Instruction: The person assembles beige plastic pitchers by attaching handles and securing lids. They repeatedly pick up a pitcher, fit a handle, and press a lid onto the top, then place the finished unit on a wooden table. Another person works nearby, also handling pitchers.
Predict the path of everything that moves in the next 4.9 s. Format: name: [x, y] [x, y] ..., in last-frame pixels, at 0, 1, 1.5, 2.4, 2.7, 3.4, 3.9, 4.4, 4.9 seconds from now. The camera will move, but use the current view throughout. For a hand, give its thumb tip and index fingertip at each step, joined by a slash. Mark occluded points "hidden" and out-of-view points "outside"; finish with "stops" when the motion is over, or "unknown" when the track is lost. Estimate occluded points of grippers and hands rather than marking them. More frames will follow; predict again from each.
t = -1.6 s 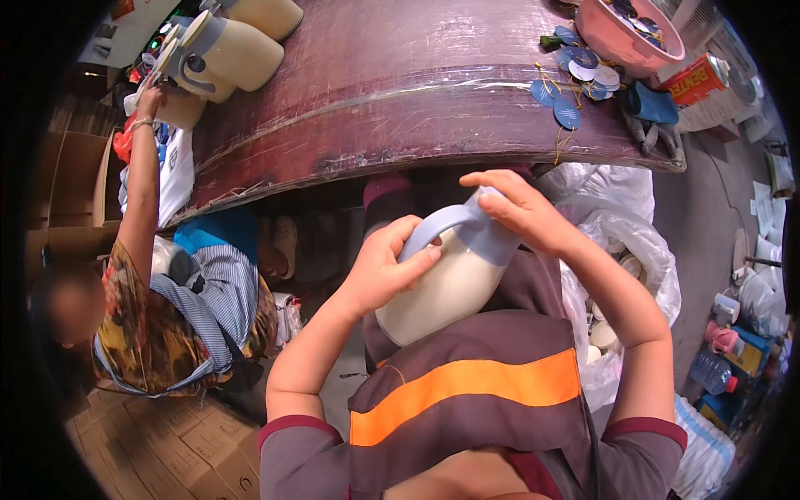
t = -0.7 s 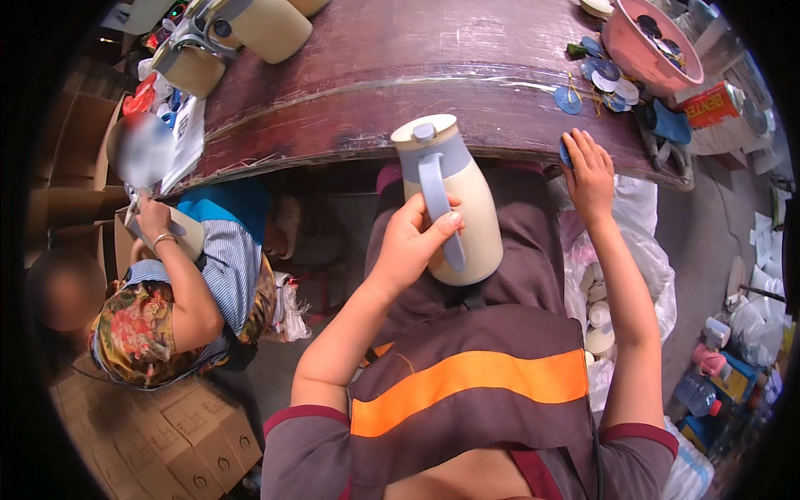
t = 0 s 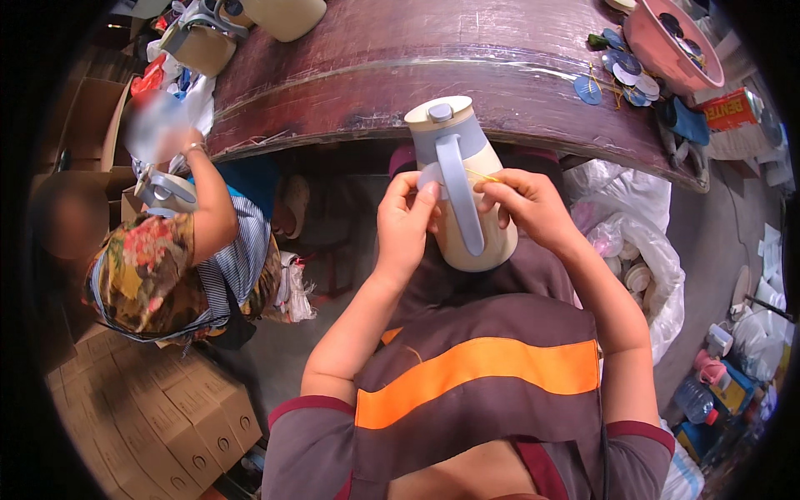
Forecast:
beige pitcher with grey-blue handle: [465, 187] [465, 188] [458, 177] [449, 189] [457, 187] [456, 216] [297, 82] [267, 36] [267, 36]
round blue hang tag with string: [430, 179] [433, 187] [447, 190] [467, 148] [480, 131] [432, 184] [276, 97] [234, 52] [234, 52]
left hand: [433, 184]/[436, 183] [433, 189]/[439, 189] [425, 204]/[423, 188] [491, 203]/[492, 165] [491, 192]/[492, 163] [417, 193]/[417, 163] [278, 112]/[236, 102] [362, 117]/[356, 105] [365, 118]/[363, 100]
right hand: [486, 187]/[474, 190] [511, 160]/[496, 162] [458, 212]/[427, 182] [474, 169]/[470, 169] [499, 128]/[489, 142] [522, 184]/[514, 182] [510, 224]/[503, 214] [514, 222]/[508, 216] [525, 201]/[517, 201]

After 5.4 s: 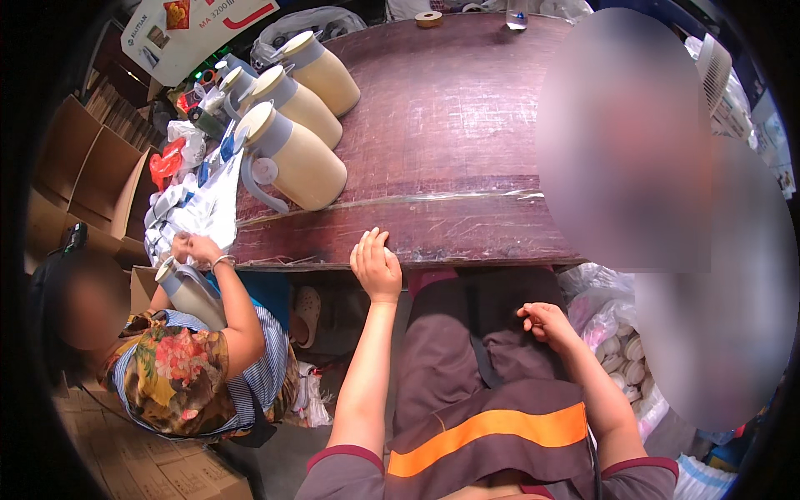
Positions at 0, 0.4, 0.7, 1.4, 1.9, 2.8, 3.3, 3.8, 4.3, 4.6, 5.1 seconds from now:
left hand: [387, 249]/[384, 234] [387, 250]/[384, 234] [393, 256]/[394, 245] [401, 266]/[395, 250] [399, 262]/[394, 247] [391, 249]/[387, 235] [383, 238]/[380, 224] [382, 239]/[378, 225] [380, 238]/[377, 224] [378, 237]/[377, 225] [385, 247]/[382, 233]

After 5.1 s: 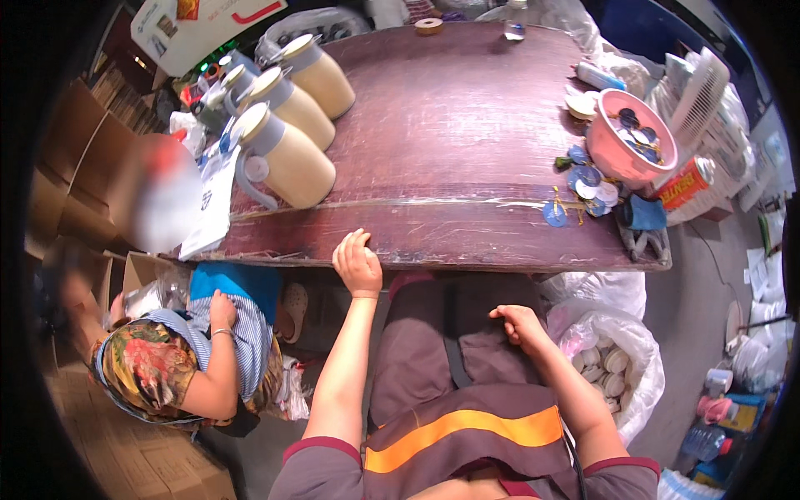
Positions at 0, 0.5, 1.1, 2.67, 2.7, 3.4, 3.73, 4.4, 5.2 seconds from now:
beige pitcher with grey-blue handle: hidden hidden hidden hidden hidden hidden [374, 33] [543, 117] [470, 355]
left hand: [369, 249]/[366, 234] [365, 221]/[358, 207] [375, 212]/[366, 203] stops
right hand: [503, 308]/[494, 317] [499, 301]/[492, 306] [519, 215]/[526, 217] [519, 217]/[527, 202] [519, 217]/[526, 202] [521, 217]/[528, 203] [523, 213]/[528, 200] [544, 84]/[567, 80] [516, 353]/[528, 328]

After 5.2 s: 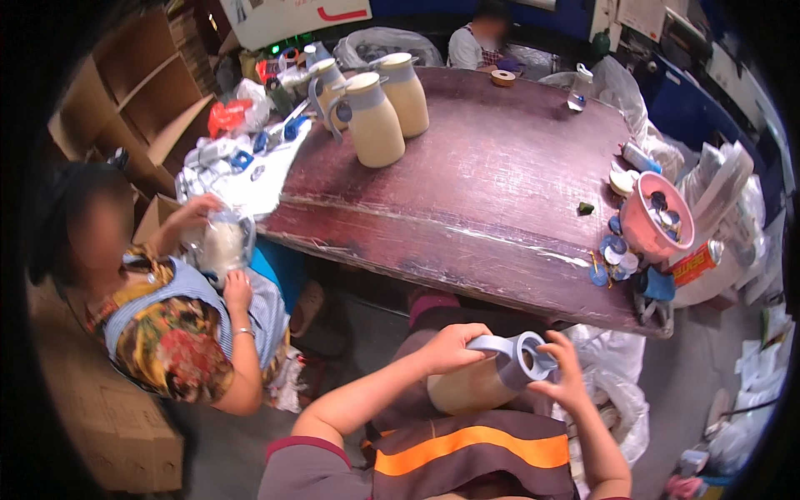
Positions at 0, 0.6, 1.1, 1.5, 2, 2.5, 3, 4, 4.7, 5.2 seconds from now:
beige pitcher with grey-blue handle: [488, 377] [489, 374] [494, 374] [494, 373] [489, 379] [493, 381] [487, 377] [487, 365] [482, 358] [482, 373]
cream pitcher lid: hidden hidden hidden hidden [550, 366] [543, 366] [541, 354] [539, 347] [533, 330] [532, 358]
left hand: [490, 356]/[491, 344] [501, 350]/[504, 338] [505, 349]/[508, 337] [499, 346]/[505, 334] [492, 361]/[495, 345] [490, 359]/[497, 344] [494, 361]/[500, 345] [509, 377]/[505, 360] [508, 393]/[504, 375] [479, 379]/[483, 366]
right hand: [529, 382]/[543, 362] [555, 444]/[557, 446] [563, 453]/[583, 438] [570, 447]/[573, 445] [543, 320]/[545, 307] [522, 318]/[520, 314] [520, 365]/[547, 330] [527, 351]/[539, 323] [520, 335]/[530, 313] [521, 355]/[520, 333]

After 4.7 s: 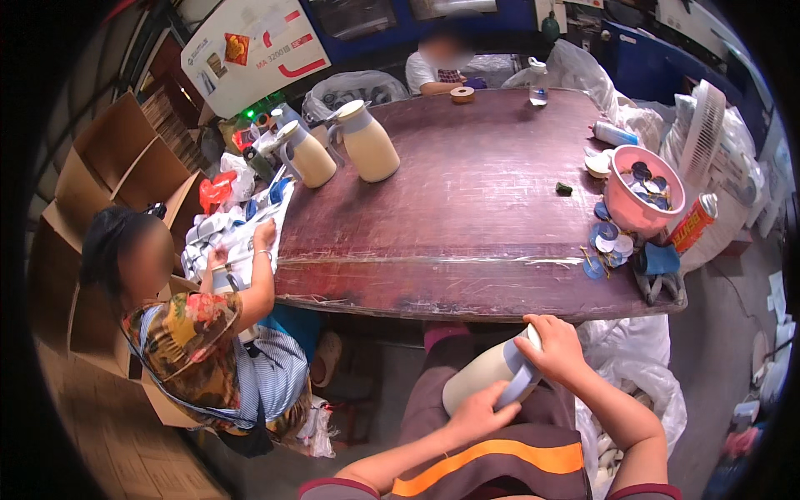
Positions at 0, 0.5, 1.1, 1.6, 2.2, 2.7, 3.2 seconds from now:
beige pitcher with grey-blue handle: [490, 376] [495, 391] [467, 405] [494, 391] [491, 364] [490, 353] [488, 356]
cream pitcher lid: [532, 339] [534, 367] [480, 401] [534, 363] [496, 309] [487, 296] [490, 296]
round blue hang tag with string: [594, 267] [594, 267] [594, 267] [594, 267] [590, 267] [552, 320] [492, 352]
left hand: [518, 406]/[513, 389] [487, 398]/[490, 384] [479, 347]/[482, 344] [507, 427]/[504, 419] [493, 373]/[492, 366] [475, 350]/[485, 345] [473, 353]/[475, 352]
right hand: [518, 347]/[527, 323] [522, 367]/[518, 345] [492, 462]/[458, 426] [520, 387]/[518, 348] [577, 288]/[594, 266] [561, 321]/[554, 320] [494, 360]/[495, 358]

